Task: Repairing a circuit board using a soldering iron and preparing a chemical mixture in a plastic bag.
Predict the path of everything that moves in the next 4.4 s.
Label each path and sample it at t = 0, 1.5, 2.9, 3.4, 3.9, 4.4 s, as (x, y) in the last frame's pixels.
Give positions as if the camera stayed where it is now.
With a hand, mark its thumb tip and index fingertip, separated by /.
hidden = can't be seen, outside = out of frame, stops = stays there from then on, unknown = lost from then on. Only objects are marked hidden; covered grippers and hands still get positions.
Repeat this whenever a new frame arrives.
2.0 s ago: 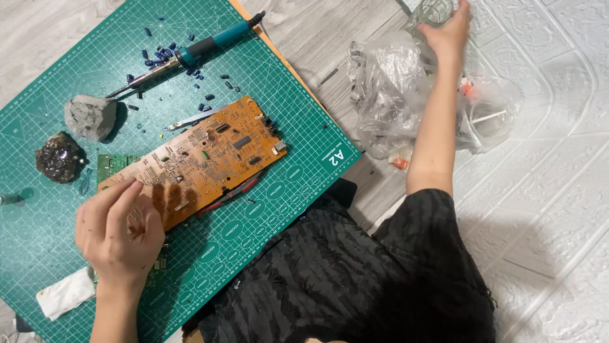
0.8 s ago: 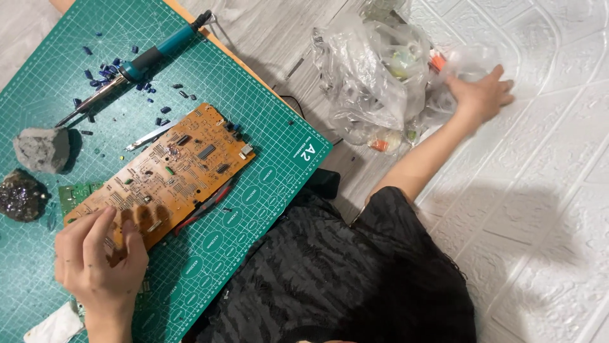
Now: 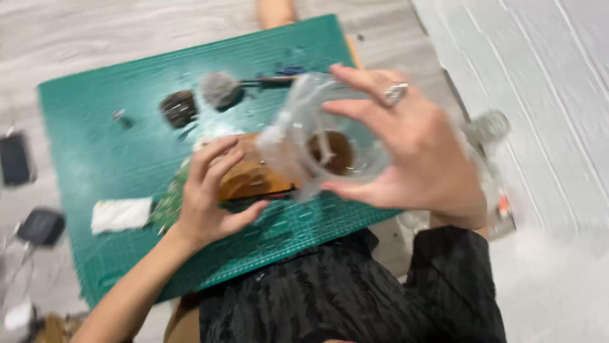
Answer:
clear plastic cup in a thin bag: (328, 138) (245, 186) (277, 260) (286, 280) (276, 257) (254, 216)
white plastic spoon: (324, 145) (265, 172) (299, 235) (312, 269) (325, 231) (265, 191)
left hand: (265, 199)/(242, 152) (252, 171)/(221, 161) (281, 255)/(263, 210) (298, 272)/(285, 234) (286, 229)/(266, 207) (273, 205)/(227, 182)
right hand: (323, 176)/(327, 108) (265, 178)/(258, 176) (315, 164)/(309, 180) (317, 213)/(316, 224) (365, 209)/(350, 205) (276, 203)/(265, 199)

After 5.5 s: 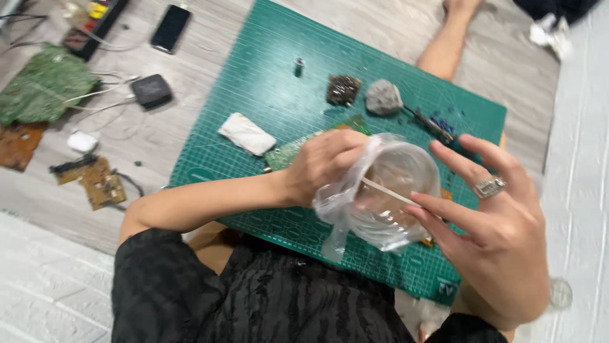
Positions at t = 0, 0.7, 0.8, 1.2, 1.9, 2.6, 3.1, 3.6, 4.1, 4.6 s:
clear plastic cup in a thin bag: (388, 191) (386, 182) (386, 183) (384, 182) (386, 180) (382, 155) (383, 156) (384, 147) (381, 146) (373, 122)
white plastic spoon: (388, 192) (384, 188) (386, 188) (387, 187) (390, 184) (386, 160) (389, 151) (392, 150) (393, 148) (393, 124)
left hand: (378, 189)/(372, 152) (369, 202)/(365, 146) (370, 208)/(364, 146) (369, 206)/(364, 146) (371, 202)/(367, 141) (374, 178)/(356, 121) (372, 170)/(359, 119) (373, 163)/(360, 113) (365, 149)/(360, 111) (372, 127)/(357, 86)
right hand: (409, 211)/(413, 196) (419, 199)/(413, 192) (421, 198)/(415, 190) (418, 198)/(415, 191) (418, 196)/(417, 188) (416, 173)/(411, 171) (410, 155)/(404, 145) (410, 157)/(407, 145) (407, 155)/(406, 144) (404, 129)/(402, 124)

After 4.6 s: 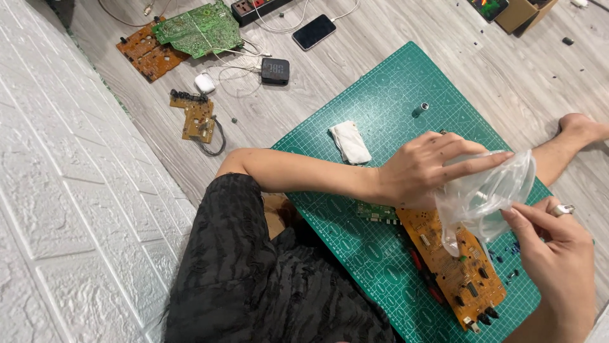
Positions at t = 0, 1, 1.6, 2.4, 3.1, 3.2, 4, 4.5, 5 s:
clear plastic cup in a thin bag: (485, 193) (487, 198) (491, 202) (486, 205) (484, 208) (484, 208) (485, 212) (483, 216) (481, 218)
white plastic spoon: (500, 205) (515, 197) (518, 211) (514, 215) (520, 218) (520, 218) (526, 222) stops
left hand: (473, 197)/(499, 158) (466, 206)/(491, 153) (463, 208)/(492, 155) (461, 219)/(485, 159) (461, 228)/(482, 164) (461, 230)/(482, 163) (458, 232)/(482, 167) (458, 238)/(482, 170) (455, 233)/(478, 172)
right hand: (508, 214)/(508, 209) (562, 201)/(546, 201) (580, 205)/(563, 222) (582, 209)/(561, 218) (586, 208)/(568, 226) (585, 207)/(567, 226) (591, 211)/(572, 222) stops

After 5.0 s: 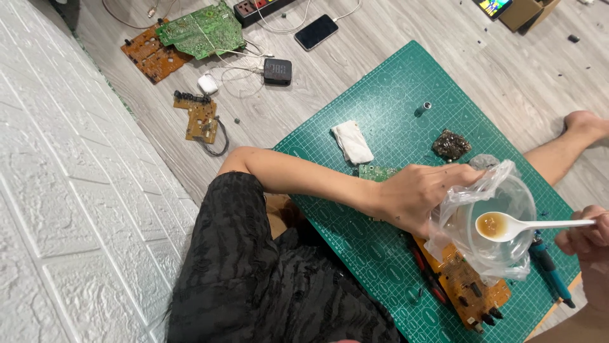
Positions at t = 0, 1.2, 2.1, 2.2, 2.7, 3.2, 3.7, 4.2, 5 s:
clear plastic cup in a thin bag: (487, 219) (483, 225) (474, 252) (470, 252) (433, 293) (425, 302) (475, 253) (468, 251) (493, 197)
white plastic spoon: (533, 225) (532, 225) (510, 246) (502, 248) (505, 289) (551, 338) (529, 281) (500, 245) (496, 200)
left hand: (460, 234)/(484, 172) (454, 238)/(482, 184) (437, 264)/(480, 220) (446, 266)/(486, 218) (418, 299)/(480, 276) (404, 306)/(471, 283) (452, 252)/(503, 229) (463, 245)/(487, 221) (479, 217)/(501, 158)
right hand: (600, 211)/(579, 225) (597, 209)/(575, 228) (589, 223)/(568, 224) (578, 223)/(561, 233) (565, 252)/(549, 260) (599, 309)/(578, 319) outside/(605, 308) (504, 262)/(518, 260) (529, 209)/(519, 204)

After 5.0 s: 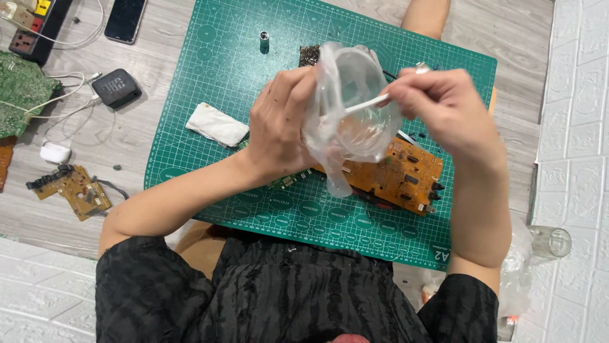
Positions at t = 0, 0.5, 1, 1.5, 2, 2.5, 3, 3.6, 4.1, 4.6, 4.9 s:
clear plastic cup in a thin bag: (350, 110) (353, 138) (348, 224) (345, 265) (358, 225) (345, 160) outside (589, 174) (553, 195) stops
white plastic spoon: (360, 106) (369, 112) (381, 200) (403, 258) (405, 187) (361, 146) (605, 143) hidden hidden hidden hidden
teal-handled soldering iron: (390, 77) (390, 77) (390, 77) (390, 77) (390, 77) (390, 77) (390, 77) (390, 77) (390, 77) (390, 77) (441, 104)
left hand: (356, 133)/(325, 68) (353, 154)/(336, 100) (328, 210)/(367, 177) (338, 272)/(364, 217) (352, 251)/(389, 186) (338, 188)/(337, 99) (360, 167)/(366, 88) (362, 142)/(374, 93) (335, 126)/(346, 83) (316, 103)/(316, 94) (316, 103)/(313, 99)
right hand: (391, 95)/(381, 95) (431, 72)/(421, 76) (426, 131)/(416, 139) (439, 197)/(431, 209) (475, 172)/(468, 171) (335, 217)/(357, 82) (558, 162)/outside (551, 152)/(608, 160) (551, 143)/outside (453, 93)/(503, 50) (451, 113)/(447, 83)

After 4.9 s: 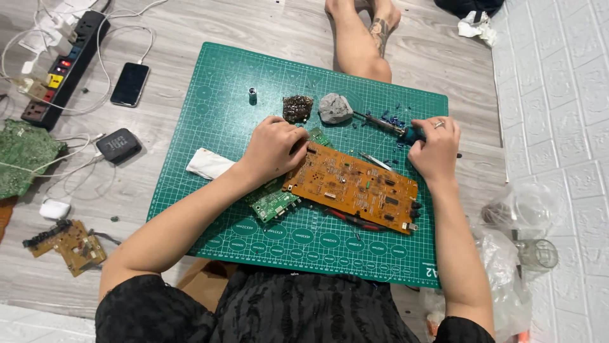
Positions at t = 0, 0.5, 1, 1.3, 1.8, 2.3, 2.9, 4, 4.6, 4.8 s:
teal-handled soldering iron: (405, 132) (408, 129) (412, 128) (401, 136) (392, 142) (395, 142) stops
right hand: (421, 146)/(413, 121) (419, 143)/(411, 127) (422, 134)/(410, 122) (415, 132)/(404, 128) (407, 126)/(394, 131) (410, 125)/(396, 133) (411, 127)/(397, 132) (411, 137)/(400, 133) stops

